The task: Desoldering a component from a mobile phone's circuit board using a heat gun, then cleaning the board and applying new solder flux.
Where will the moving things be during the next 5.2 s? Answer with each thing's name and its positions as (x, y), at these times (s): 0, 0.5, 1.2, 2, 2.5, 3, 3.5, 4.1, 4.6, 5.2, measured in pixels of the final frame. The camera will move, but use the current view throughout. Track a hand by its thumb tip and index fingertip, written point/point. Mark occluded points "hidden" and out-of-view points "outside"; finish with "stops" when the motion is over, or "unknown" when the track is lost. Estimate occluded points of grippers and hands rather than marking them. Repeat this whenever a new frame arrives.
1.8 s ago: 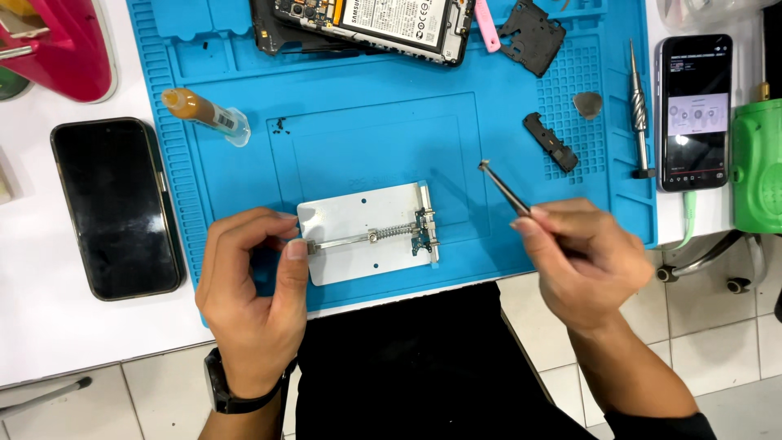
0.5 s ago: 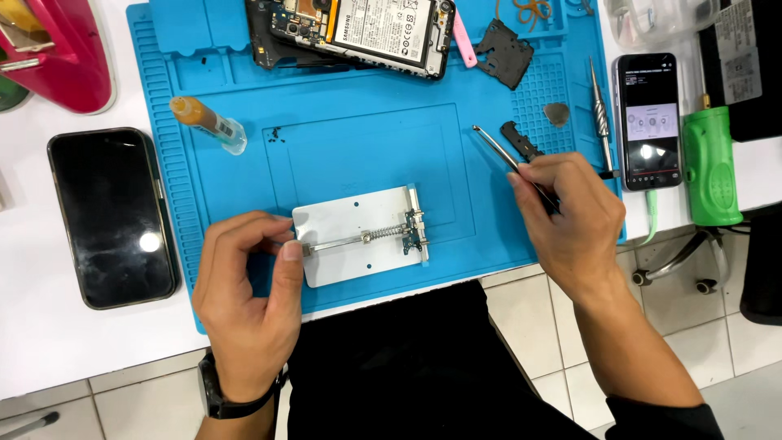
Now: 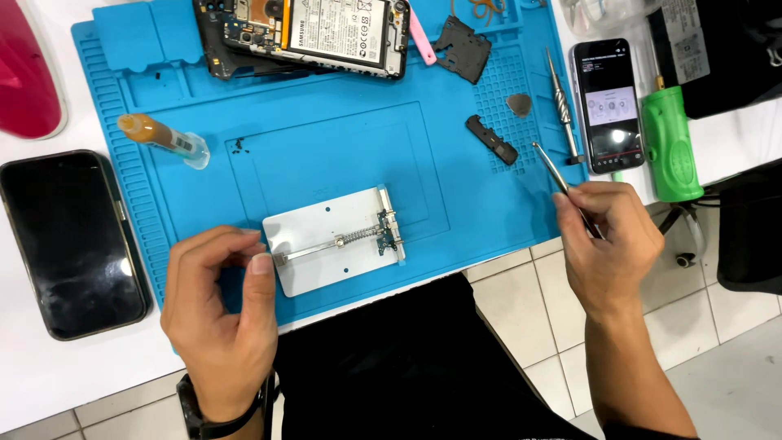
metal tweezers: (565, 187) (589, 209) (605, 212) (453, 168) (450, 176) stops
silver PCB holder with small circuit board: (334, 240) (334, 240) (334, 240) (332, 239) (332, 240) (330, 241) (329, 241) (327, 244) (322, 243) (346, 270)
tiny desoldered component: (535, 143) (566, 170) (560, 170) stops
left hand: (255, 254)/(250, 241) (259, 255)/(252, 244) (262, 249)/(256, 239) (299, 254)/(287, 236) (312, 245)/(306, 245) (307, 245)/(302, 245) (305, 245)/(302, 248) (309, 246)/(298, 254) (301, 239)/(293, 247) (304, 266)/(306, 272)
right hand: (559, 191)/(575, 203) (589, 215)/(601, 230) (604, 218)/(625, 199) (451, 181)/(457, 177) (473, 199)/(482, 201) (478, 196)/(488, 200) stops

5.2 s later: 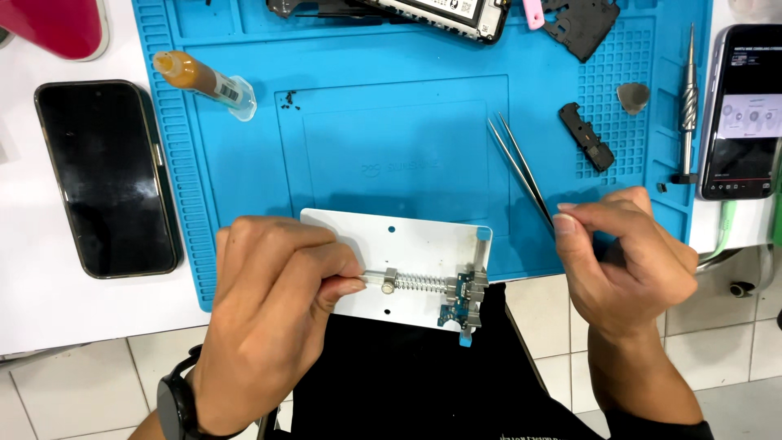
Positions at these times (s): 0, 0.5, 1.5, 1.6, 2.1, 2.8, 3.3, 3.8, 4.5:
silver PCB holder with small circuit board: (391, 270) (403, 278) (369, 219) stops
left hand: (348, 268)/(348, 270) (358, 282)/(358, 278) (345, 223)/(344, 225) (347, 224)/(345, 226) (350, 231)/(345, 224) (347, 231)/(341, 230) (339, 231)/(338, 231) (334, 232)/(333, 229) (319, 236)/(319, 235)
right hand: (560, 210)/(571, 214) (478, 370)/(574, 232) (688, 210)/(656, 236) (704, 185)/(697, 191) outside (725, 88)/(714, 82) outside outside outside

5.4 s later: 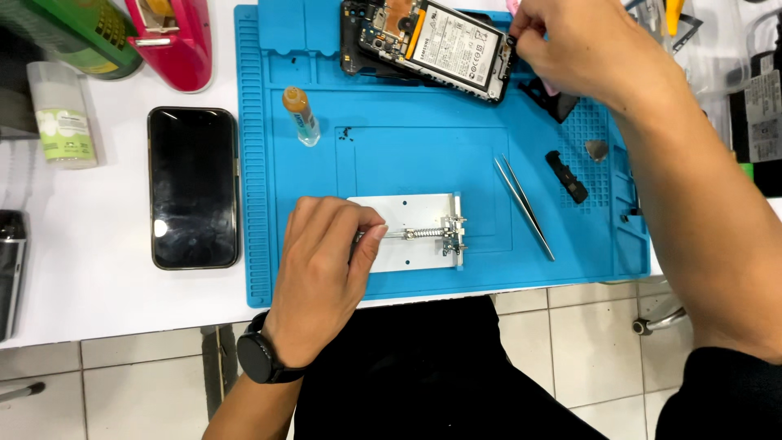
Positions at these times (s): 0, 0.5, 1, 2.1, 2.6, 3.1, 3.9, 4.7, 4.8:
pink toothbrush: (528, 43) outside hidden hidden hidden hidden (523, 227) stops
left hand: (382, 228)/(376, 229) (378, 226)/(372, 232) (373, 237)/(364, 243) (377, 238)/(369, 242) (376, 239)/(371, 243) (388, 246)/(382, 227) (396, 234)/(392, 232) stops
right hand: (538, 31)/(527, 49) outside outside unknown

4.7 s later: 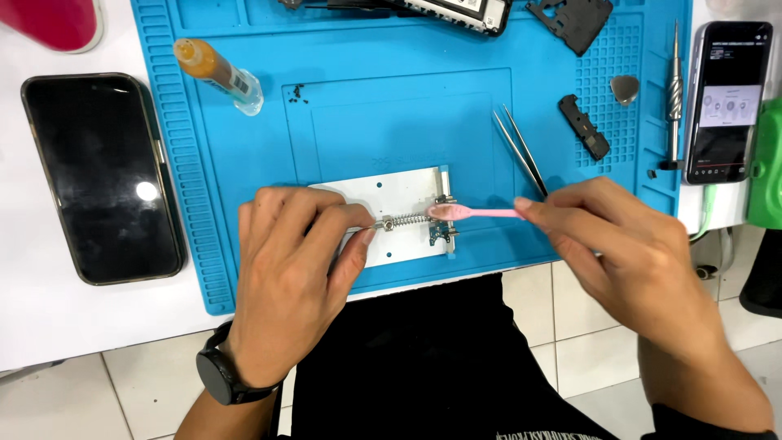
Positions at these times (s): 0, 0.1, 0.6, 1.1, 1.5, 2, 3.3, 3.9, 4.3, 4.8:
right hand: (558, 217)/(530, 204) (553, 218)/(527, 205) (558, 218)/(535, 208) (558, 225)/(532, 210) (560, 221)/(529, 209) (541, 235)/(522, 215) (547, 241)/(529, 218) (548, 235)/(529, 213) (549, 229)/(530, 209) (542, 217)/(518, 195)

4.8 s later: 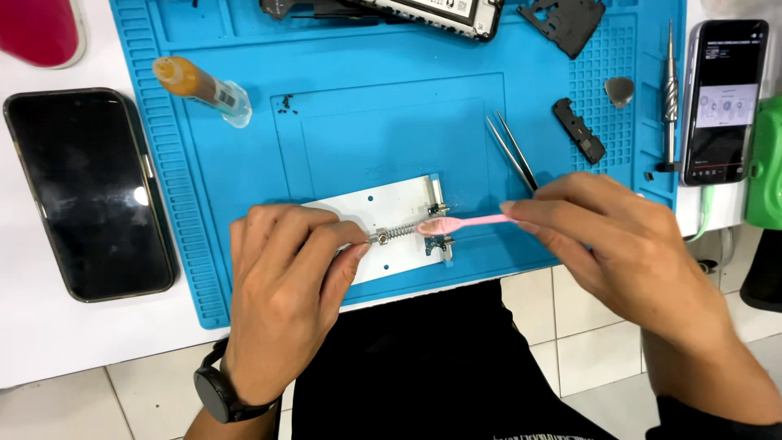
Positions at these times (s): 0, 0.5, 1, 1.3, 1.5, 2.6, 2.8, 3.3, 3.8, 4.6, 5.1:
pink toothbrush: (501, 218) (513, 227) (536, 220) (518, 227) (505, 228) (506, 236) (518, 226) (507, 227) (512, 230) (554, 226) (704, 107)
right hand: (536, 225)/(511, 203) (532, 227)/(522, 225) (555, 228)/(549, 221) (540, 236)/(535, 231) (523, 236)/(520, 234) (540, 238)/(523, 228) (548, 234)/(525, 218) (536, 232)/(521, 227) (526, 242)/(521, 235) (577, 247)/(571, 233) (708, 140)/(728, 111)

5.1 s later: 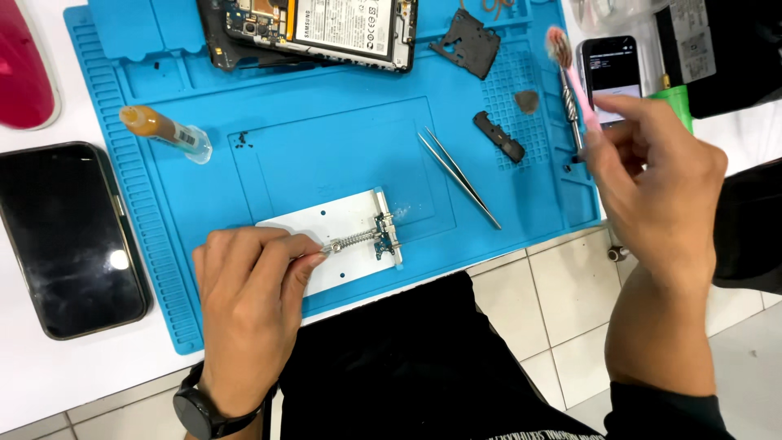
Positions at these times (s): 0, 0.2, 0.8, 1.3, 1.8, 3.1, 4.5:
metal tweezers: (462, 180) (462, 180) (462, 180) (462, 180) (462, 180) (521, 182) (494, 203)
pink toothbrush: (584, 104) (583, 61) (536, 22) (537, 38) stops
amber flux syringe: (166, 131) (166, 131) (166, 131) (166, 131) (166, 131) (246, 210) (397, 276)
left hand: (317, 251)/(314, 248) (314, 250)/(314, 247) (296, 271)/(274, 300) (281, 254)/(282, 268) (273, 246)/(266, 256) (232, 232)/(238, 197) (399, 321)/(379, 273)
right hand: (591, 129)/(599, 104) (591, 83)/(591, 60) (551, 51)/outside (549, 250)/(560, 287) (589, 218)/(593, 241) (503, 209)/(517, 192) (513, 221)/(481, 214)

